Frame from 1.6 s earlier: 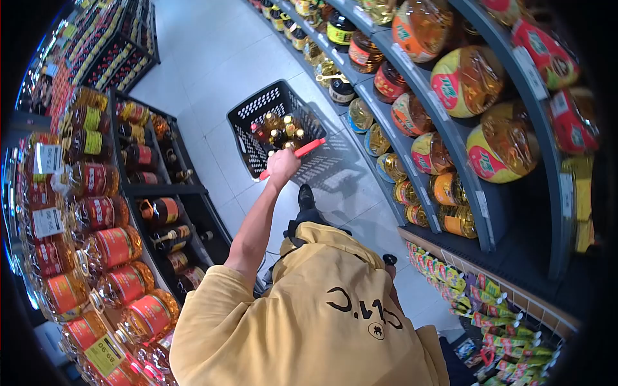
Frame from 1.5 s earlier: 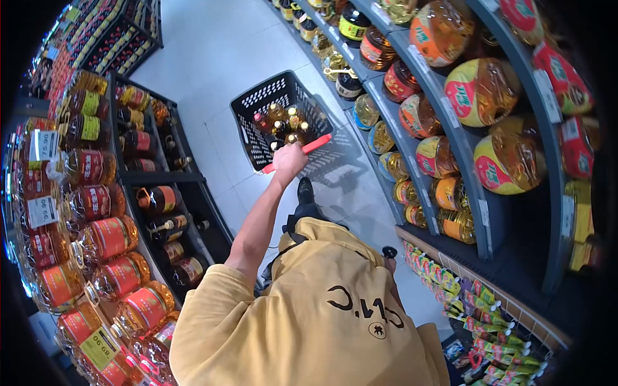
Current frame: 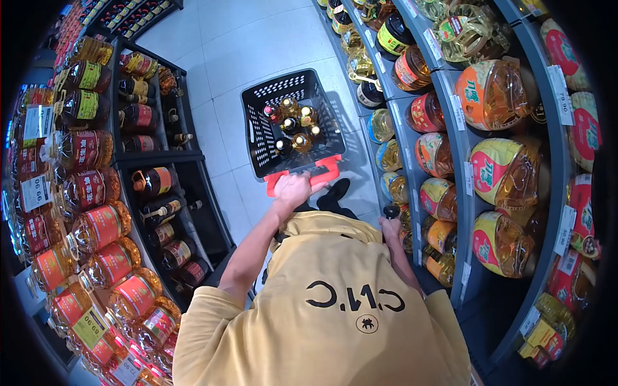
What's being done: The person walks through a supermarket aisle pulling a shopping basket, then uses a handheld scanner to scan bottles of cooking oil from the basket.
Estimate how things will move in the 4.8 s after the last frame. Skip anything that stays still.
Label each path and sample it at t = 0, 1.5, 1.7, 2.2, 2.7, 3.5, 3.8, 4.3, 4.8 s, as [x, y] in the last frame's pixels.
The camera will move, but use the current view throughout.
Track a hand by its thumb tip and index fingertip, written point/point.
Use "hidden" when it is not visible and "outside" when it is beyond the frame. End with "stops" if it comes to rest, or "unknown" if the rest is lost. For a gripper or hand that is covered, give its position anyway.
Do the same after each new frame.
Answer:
black shopping basket with red handle: [293, 125] [266, 76] [259, 68] [254, 51] [262, 25] [246, 6] [236, 2] outside outside
black handheld barcode scanner: [391, 213] [382, 175] [376, 159] [373, 145] [368, 105] [355, 78] [340, 57] [323, 41] [320, 31]
left hand: [326, 186]/[306, 182] [305, 120]/[284, 123] [301, 108]/[282, 110] [294, 82]/[278, 86] [287, 58]/[268, 64] [269, 30]/[253, 37] [263, 20]/[247, 27] [254, 7]/[245, 15] [255, 4]/[246, 12]
right hand: [380, 218]/[384, 221] [370, 184]/[376, 190] [363, 167]/[367, 173] [362, 153]/[367, 158] [356, 111]/[360, 116] [346, 86]/[350, 89] [331, 64]/[336, 67] [313, 49]/[321, 50] [311, 38]/[318, 40]

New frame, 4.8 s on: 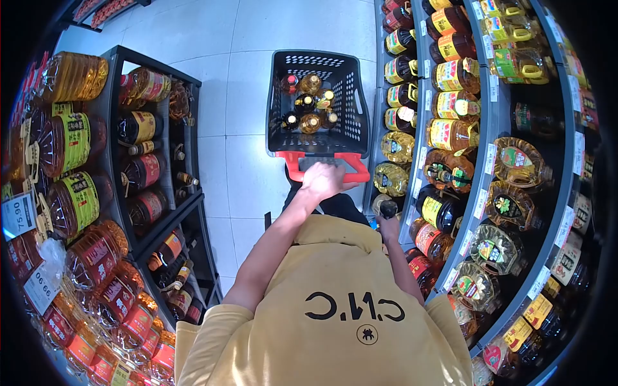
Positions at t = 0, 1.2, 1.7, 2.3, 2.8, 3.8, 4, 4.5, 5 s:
black shopping basket with red handle: [317, 106] [353, 73] [350, 54] [349, 10] outside outside outside outside outside
black handheld barcode scanner: [388, 210] [418, 148] [414, 147] [410, 108] [405, 101] [417, 47] [415, 47] [404, 48] [406, 24]
left hand: [356, 184]/[338, 174] [360, 150]/[335, 143] [360, 126]/[335, 118] [363, 73]/[336, 66] [358, 33]/[334, 27] outside outside outside outside
right hand: [377, 218]/[381, 218] [409, 155]/[412, 159] [405, 153]/[408, 157] [401, 112]/[403, 119] [395, 103]/[396, 112] [413, 47]/[411, 53] [410, 48]/[409, 54] [395, 49]/[396, 51] [395, 24]/[398, 29]

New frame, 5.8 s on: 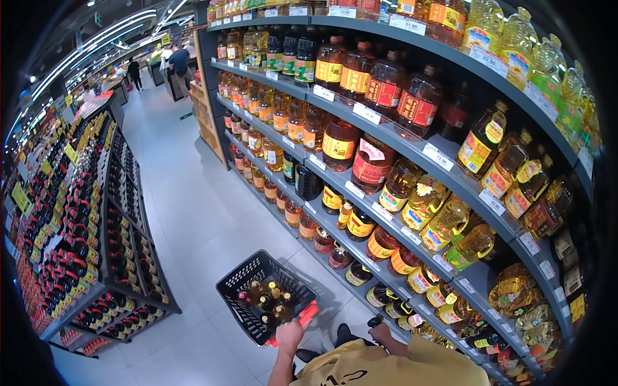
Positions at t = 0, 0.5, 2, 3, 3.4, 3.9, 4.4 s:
black shopping basket with red handle: [266, 297] [260, 289] [227, 233] [200, 206] [200, 191] [198, 179] [189, 172]
black handheld barcode scanner: [376, 322] [369, 319] [331, 270] [288, 245] [269, 215] [266, 206] [261, 207]
left hand: [311, 322]/[295, 328] [304, 315]/[289, 322] [252, 261]/[240, 267] [222, 224]/[213, 231] [214, 214]/[205, 219] [206, 201]/[197, 206] [199, 190]/[191, 195]
right hand: [370, 332]/[373, 333] [362, 329]/[367, 330] [327, 276]/[330, 278] [281, 252]/[286, 255] [263, 220]/[268, 224] [261, 210]/[266, 214] [255, 213]/[258, 216]

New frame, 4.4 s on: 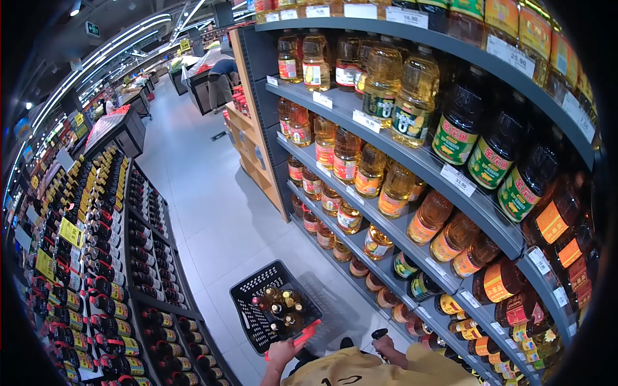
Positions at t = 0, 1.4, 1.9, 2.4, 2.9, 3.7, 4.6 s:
black shopping basket with red handle: [275, 307] [278, 295] [281, 294] [279, 295] [276, 294] [260, 281] [225, 265]
black handheld barcode scanner: [380, 335] [367, 308] [366, 307] [366, 309] [371, 308] [366, 306] [339, 293]
left hand: [305, 344]/[290, 347] [301, 339]/[285, 343] [299, 339]/[285, 342] [301, 339]/[285, 343] [299, 338]/[284, 341] [290, 320]/[275, 323] [260, 283]/[250, 289]
right hand: [373, 343]/[377, 346] [363, 315]/[367, 315] [361, 314]/[366, 313] [361, 317]/[366, 316] [368, 315]/[371, 315] [361, 314]/[366, 313] [334, 303]/[336, 304]

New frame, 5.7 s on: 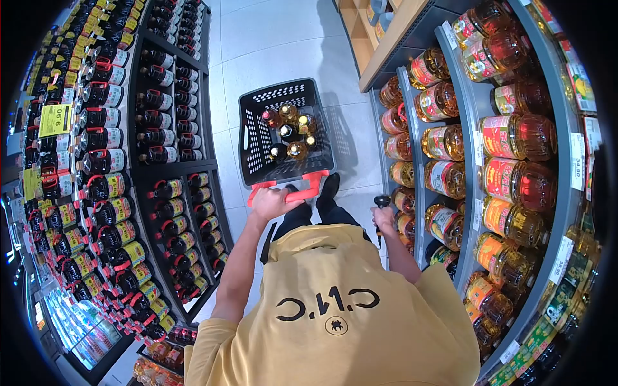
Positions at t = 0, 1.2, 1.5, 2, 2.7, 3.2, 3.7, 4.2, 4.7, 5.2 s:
black shopping basket with red handle: [286, 133] [283, 108] stops
black handheld barcode scanner: [382, 204] [366, 201] [368, 203] [380, 193] [385, 196] [382, 196] [383, 196] [389, 196] [401, 201] [392, 197]
left hand: [300, 202]/[282, 199] [285, 168]/[267, 160] [284, 169]/[268, 161] [287, 169]/[268, 163] [297, 166]/[284, 157] [299, 166]/[294, 158] [292, 165]/[280, 158] [300, 166]/[286, 160] [289, 161]/[272, 161] [291, 164]/[276, 158]
right hand: [372, 209]/[375, 212] [354, 204]/[357, 208] [356, 207]/[359, 211] [370, 199]/[373, 200] [376, 200]/[377, 203] [372, 199]/[374, 201] [374, 200]/[377, 202] [379, 200]/[383, 202] [392, 206]/[395, 207] [382, 201]/[385, 204]

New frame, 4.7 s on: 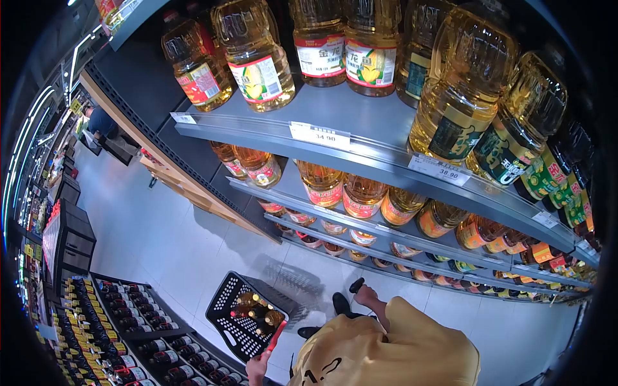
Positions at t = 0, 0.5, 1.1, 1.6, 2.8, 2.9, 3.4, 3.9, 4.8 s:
black handheld barcode scanner: [357, 286] [351, 291] [348, 295] [355, 286] [253, 290] [243, 296] [223, 296] [227, 308] [238, 320]
left hand: [268, 353]/[264, 358] [268, 354]/[262, 357] [268, 353]/[263, 358] [270, 352]/[261, 363] [256, 349]/[263, 361] [256, 348]/[263, 361] [241, 337]/[245, 345] [244, 323]/[249, 326] [261, 338]/[257, 336]
right hand: [355, 297]/[361, 292] [348, 302]/[355, 297] [346, 306]/[351, 301] [355, 296]/[360, 295] [257, 299]/[260, 293] [246, 303]/[249, 297] [225, 303]/[229, 300] [227, 312]/[230, 312] [239, 326]/[242, 323]

